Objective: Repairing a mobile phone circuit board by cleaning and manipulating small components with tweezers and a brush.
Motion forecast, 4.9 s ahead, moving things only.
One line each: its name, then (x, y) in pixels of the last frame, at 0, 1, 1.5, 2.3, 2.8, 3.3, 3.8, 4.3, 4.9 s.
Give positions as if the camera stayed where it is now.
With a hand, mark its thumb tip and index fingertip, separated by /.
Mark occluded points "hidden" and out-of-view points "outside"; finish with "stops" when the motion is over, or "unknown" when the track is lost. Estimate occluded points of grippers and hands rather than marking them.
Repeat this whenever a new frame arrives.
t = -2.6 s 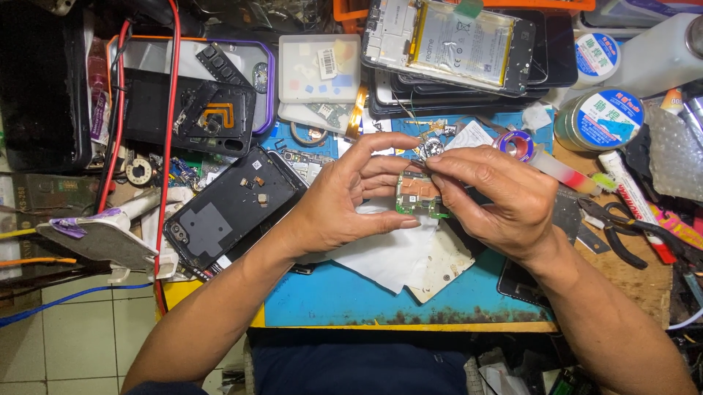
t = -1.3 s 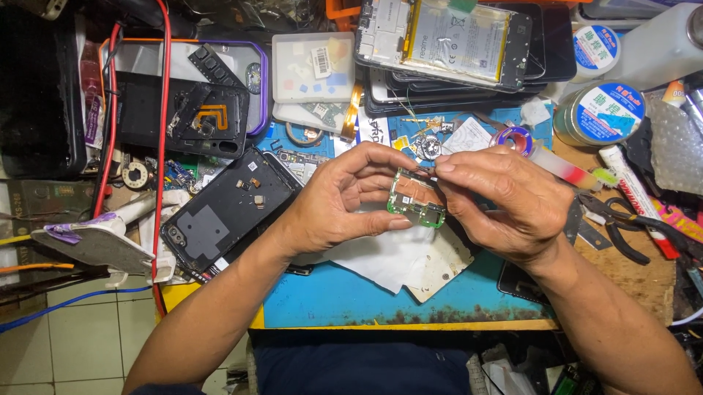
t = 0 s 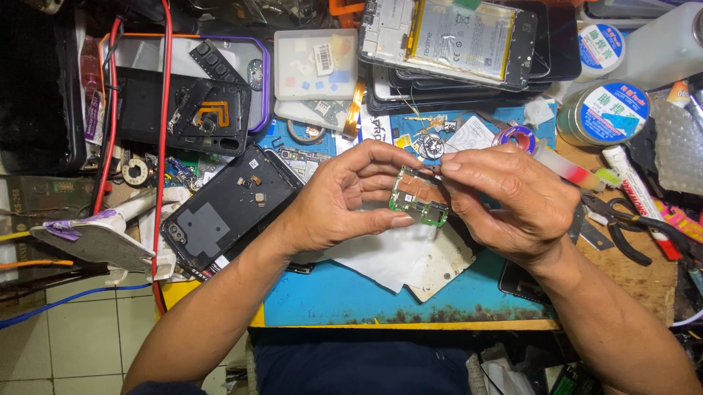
small green circuit board: (420, 197) (419, 197) (418, 197) (417, 193) (419, 190) (418, 186) (400, 155) (385, 136) (381, 133)
metal tweezers: hidden hidden hidden hidden hidden hidden (461, 181) (455, 170) (535, 124)
left hand: (408, 224)/(415, 167) (407, 224)/(414, 166) (408, 222)/(412, 165) (407, 206)/(420, 151) (408, 200)/(412, 153) (407, 192)/(411, 153) (381, 155)/(384, 124) (366, 137)/(368, 115) (355, 130)/(360, 110)
right hand: (450, 178)/(451, 167) (449, 180)/(450, 169) (442, 176)/(443, 168) (433, 168)/(427, 161) (426, 169)/(424, 160) (428, 168)/(424, 158) (479, 120)/(479, 118) (466, 168)/(470, 166) (520, 121)/(529, 114)

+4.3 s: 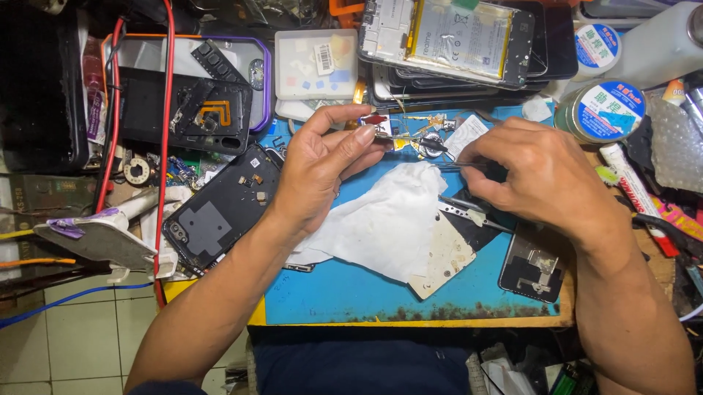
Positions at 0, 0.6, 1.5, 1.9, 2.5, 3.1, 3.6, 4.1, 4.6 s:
small green circuit board: (387, 134) (383, 131) (387, 130) (399, 149) (414, 178) (401, 181) (399, 182) stops
metal tweezers: (456, 167) (535, 121) (468, 130) (483, 128) (446, 139) stops
left hand: (369, 134)/(370, 113) (358, 127)/(362, 108) (360, 126)/(366, 111) (388, 157)/(382, 114) (413, 201)/(414, 149) (393, 179)/(406, 163) (399, 174)/(407, 171) stops
right hand: (467, 166)/(471, 164) (520, 118)/(529, 111) (454, 127)/(459, 117) (478, 126)/(482, 117) (425, 178)/(435, 152) (438, 162)/(445, 156) (429, 172)/(436, 166) (423, 176)/(427, 169) (422, 176)/(427, 169)

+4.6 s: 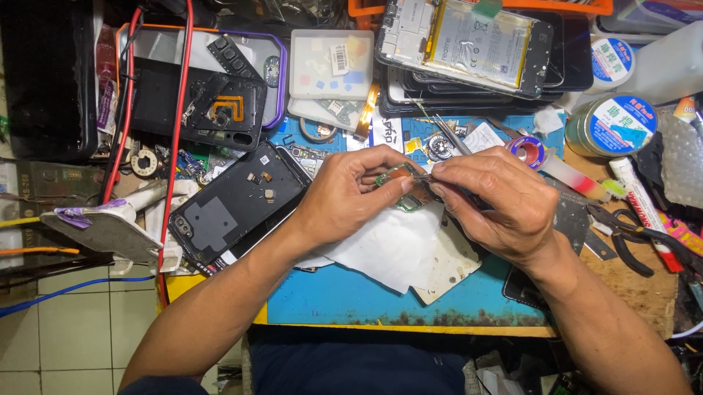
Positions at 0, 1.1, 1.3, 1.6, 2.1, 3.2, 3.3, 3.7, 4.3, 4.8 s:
small green circuit board: (405, 187) (412, 199) (416, 196) (412, 193) (408, 204) (410, 199) stops
left hand: (412, 180)/(420, 175) (415, 190)/(427, 187) (419, 186)/(430, 183) (419, 181)/(430, 179) (413, 190)/(421, 179) (410, 184)/(422, 177) (411, 185)/(422, 178) (410, 185)/(422, 178) (417, 193)/(419, 180) (418, 190)/(422, 177)
right hand: (434, 182)/(439, 175) (434, 194)/(437, 181) (439, 192)/(441, 177) (438, 189)/(435, 176) (430, 193)/(426, 186) (435, 188)/(431, 180) (434, 189)/(431, 181) stops

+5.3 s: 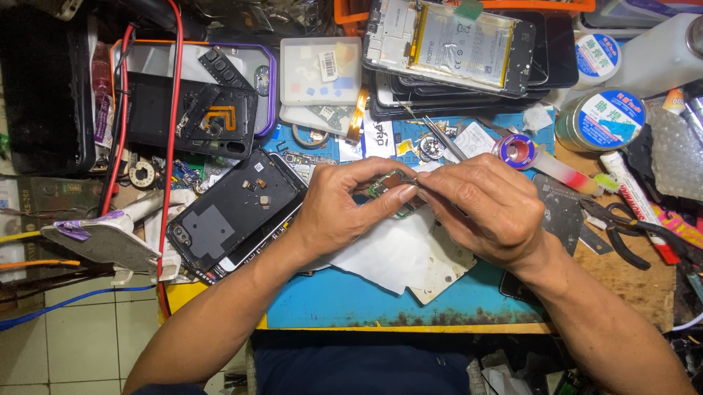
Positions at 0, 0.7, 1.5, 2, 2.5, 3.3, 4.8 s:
small green circuit board: (395, 191) (393, 191) (396, 191) (396, 192) (395, 191) (397, 189) (419, 194)
left hand: (409, 192)/(413, 173) (408, 193)/(412, 173) (413, 198)/(415, 170) (411, 201)/(412, 173) (411, 201)/(414, 172) (412, 194)/(417, 168) (414, 213)/(420, 152)
right hand: (422, 183)/(418, 183) (425, 183)/(417, 184) (429, 189)/(421, 187) (436, 187)/(427, 191) (426, 188)/(425, 190) (422, 183)/(414, 182) (426, 175)/(420, 174)

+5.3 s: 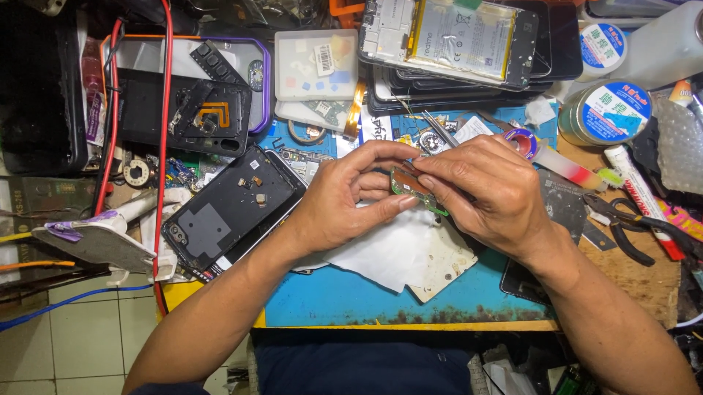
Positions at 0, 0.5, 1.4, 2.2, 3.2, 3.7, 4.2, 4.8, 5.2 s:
small green circuit board: (417, 190) (419, 190) (417, 176) (426, 176) (425, 179) (426, 177) (430, 176) stops
left hand: (410, 204)/(413, 151) (410, 204)/(413, 154) (410, 200)/(414, 154) (407, 193)/(411, 164) (412, 197)/(410, 167) (408, 195)/(409, 165) stops
right hand: (423, 172)/(415, 166) (427, 171)/(418, 163) (424, 178)/(424, 169) (427, 183)/(431, 174) (426, 184)/(431, 175) (426, 184)/(427, 170) (425, 190)/(430, 170) (431, 188)/(442, 177) (431, 185)/(436, 166)

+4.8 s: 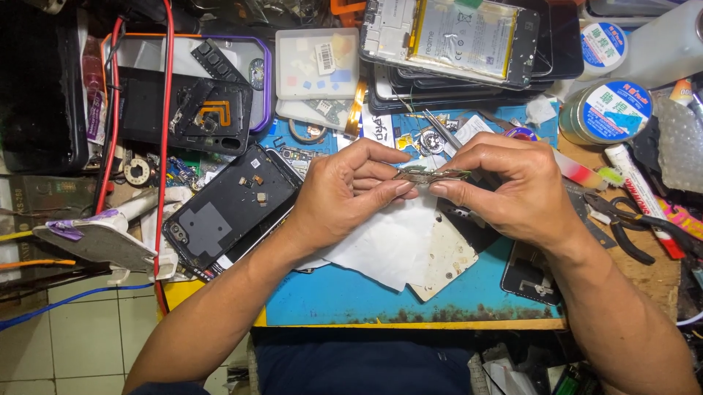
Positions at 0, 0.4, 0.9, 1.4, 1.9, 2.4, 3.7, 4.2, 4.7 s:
small green circuit board: (432, 174) (431, 172) (435, 172) (435, 177) (431, 196) (436, 174) (412, 152) stops
left hand: (407, 191)/(406, 164) (407, 191)/(406, 164) (402, 181)/(406, 171) (413, 206)/(413, 166) (414, 211)/(416, 176) (406, 190)/(410, 176) (390, 161)/(389, 170) stops
right hand: (432, 187)/(442, 176) (432, 184)/(437, 165) (432, 181)/(439, 169) (441, 181)/(439, 170) (443, 198)/(439, 187) (437, 185)/(439, 171) (409, 185)/(388, 174) stops

